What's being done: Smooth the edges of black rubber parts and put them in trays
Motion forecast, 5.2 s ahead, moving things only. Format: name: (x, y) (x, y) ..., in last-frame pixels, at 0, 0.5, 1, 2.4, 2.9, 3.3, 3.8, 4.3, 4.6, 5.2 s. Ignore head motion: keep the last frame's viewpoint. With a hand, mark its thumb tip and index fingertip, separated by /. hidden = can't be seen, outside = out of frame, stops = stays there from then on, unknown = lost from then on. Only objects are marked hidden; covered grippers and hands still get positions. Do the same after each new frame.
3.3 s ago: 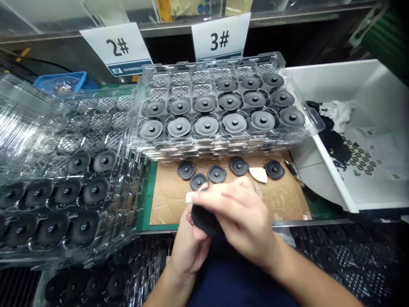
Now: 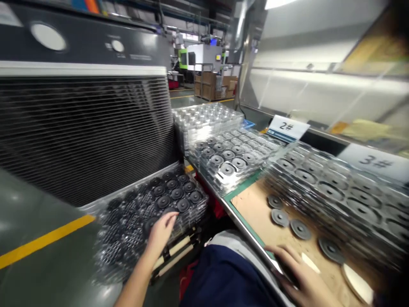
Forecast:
black rubber disc with centre stud: (288, 273) (315, 274) (306, 216) (336, 222) (332, 243) (324, 225) (296, 213) (311, 216) (314, 215) (331, 216)
cream wedge-shaped sponge pad: (310, 263) (310, 263) (311, 260) (347, 234) (322, 223) (299, 246) (315, 237) (312, 202) (319, 207) (337, 229)
left hand: (179, 217)/(180, 214) (321, 279)/(310, 255) (303, 211)/(300, 208) (336, 216)/(331, 218) (329, 228)/(337, 246) (321, 218)/(332, 231) (293, 204)/(292, 206) (313, 211)/(307, 208) (319, 212)/(312, 211) (335, 213)/(324, 208)
right hand: (278, 270)/(265, 250) (302, 272)/(306, 252) (318, 266)/(318, 259) (358, 238)/(347, 224) (342, 233)/(328, 218) (311, 254)/(311, 239) (317, 237)/(313, 233) (323, 207)/(315, 198) (330, 210)/(323, 200) (355, 235)/(346, 220)

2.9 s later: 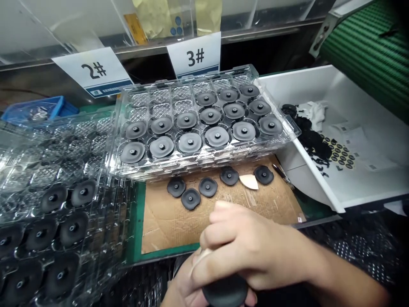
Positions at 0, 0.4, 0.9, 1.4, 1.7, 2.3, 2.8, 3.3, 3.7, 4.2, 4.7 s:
black rubber disc with centre stud: (225, 288) (205, 267) (185, 234) (191, 252) (190, 256) (200, 241) (196, 216) (204, 221) (195, 227) (187, 225) (187, 228)
cream wedge-shaped sponge pad: (203, 255) (217, 217) (217, 197) (175, 239) (182, 252) (215, 266) (236, 208) (214, 215) (212, 233) (201, 247) (221, 217)
left hand: (212, 248)/(230, 254) (195, 270)/(216, 237) (171, 240)/(179, 214) (185, 256)/(186, 218) (185, 273)/(191, 219) (197, 255)/(193, 211) (183, 224)/(180, 201) (202, 230)/(189, 203) (202, 239)/(181, 210) (186, 234)/(174, 209) (181, 244)/(174, 211)
right hand: (222, 261)/(199, 267) (226, 217)/(218, 201) (218, 201)/(214, 196) (183, 256)/(168, 245) (189, 261)/(172, 252) (230, 263)/(211, 252) (236, 209)/(228, 202) (233, 222)/(218, 208) (221, 240)/(205, 232) (210, 236)/(195, 230) (220, 219)/(210, 212)

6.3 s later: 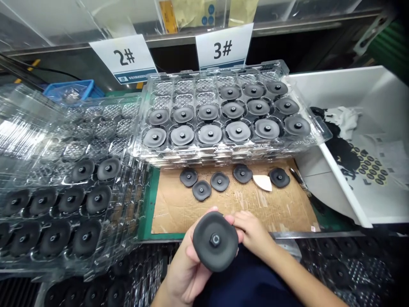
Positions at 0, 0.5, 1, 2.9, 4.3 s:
black rubber disc with centre stud: (215, 241) (219, 246) hidden (235, 248) (249, 246)
left hand: (205, 250)/(215, 212) (208, 244)/(222, 216) unknown
right hand: (235, 220)/(226, 219) (223, 235)/(205, 233) (226, 224)/(205, 224) (248, 228)/(226, 226) (265, 256)/(256, 242)

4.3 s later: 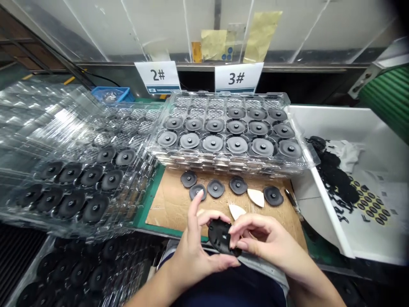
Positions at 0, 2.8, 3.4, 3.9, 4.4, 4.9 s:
black rubber disc with centre stud: (223, 237) (249, 229) (185, 211) (189, 207) (191, 229) (205, 262)
cream wedge-shaped sponge pad: hidden hidden hidden (180, 217) (201, 220) hidden
left hand: (236, 265)/(200, 194) (237, 241)/(243, 223) (175, 213)/(183, 199) (183, 214)/(188, 197) (171, 240)/(194, 208) (183, 238)/(203, 243)
right hand: (235, 247)/(229, 234) (242, 221)/(234, 213) (234, 214)/(234, 208) (188, 217)/(178, 209) (203, 232)/(191, 221) (206, 233)/(190, 236)

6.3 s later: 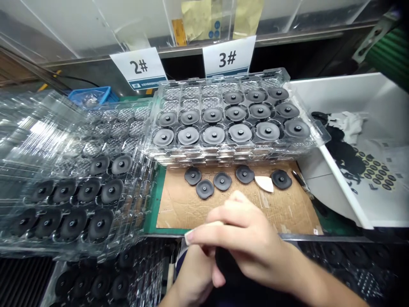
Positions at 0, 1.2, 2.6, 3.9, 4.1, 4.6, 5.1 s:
black rubber disc with centre stud: (227, 263) (203, 217) (194, 201) (199, 212) (196, 218) (193, 217) (194, 213)
cream wedge-shaped sponge pad: (189, 238) (200, 238) (211, 223) (229, 213) (211, 229) (201, 237) (229, 217)
left hand: (232, 278)/(230, 219) (199, 228)/(198, 197) (184, 208)/(184, 187) (201, 233)/(190, 195) (199, 238)/(187, 197) (190, 239)/(183, 196) (194, 234)/(185, 195)
right hand: (213, 247)/(189, 249) (209, 232)/(192, 225) (218, 222)/(206, 220) (234, 213)/(226, 205) (218, 232)/(205, 227) (215, 231)/(202, 227) (230, 218)/(223, 213)

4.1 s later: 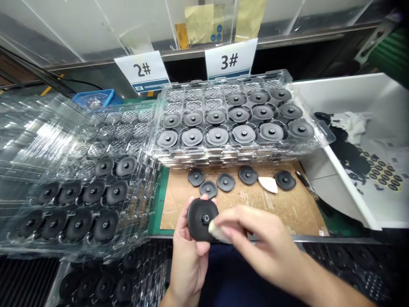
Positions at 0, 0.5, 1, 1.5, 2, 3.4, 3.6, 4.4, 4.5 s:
black rubber disc with centre stud: (203, 220) (201, 219) (201, 215) (205, 231) (217, 231) hidden (223, 243) (208, 208) (206, 223)
cream wedge-shaped sponge pad: (219, 231) (210, 238) (235, 219) (195, 205) (211, 214) hidden hidden (201, 222) (205, 216)
left hand: (207, 239)/(193, 199) (199, 240)/(189, 198) (202, 235)/(192, 197) (212, 230)/(213, 202) (211, 232)/(218, 205) unknown
right hand: (226, 234)/(214, 229) (223, 233)/(210, 229) (236, 220)/(229, 215) (215, 225)/(197, 211) (233, 215)/(213, 218) (232, 231)/(210, 233) (229, 228)/(207, 229) (218, 222)/(201, 213) (208, 218)/(194, 216)

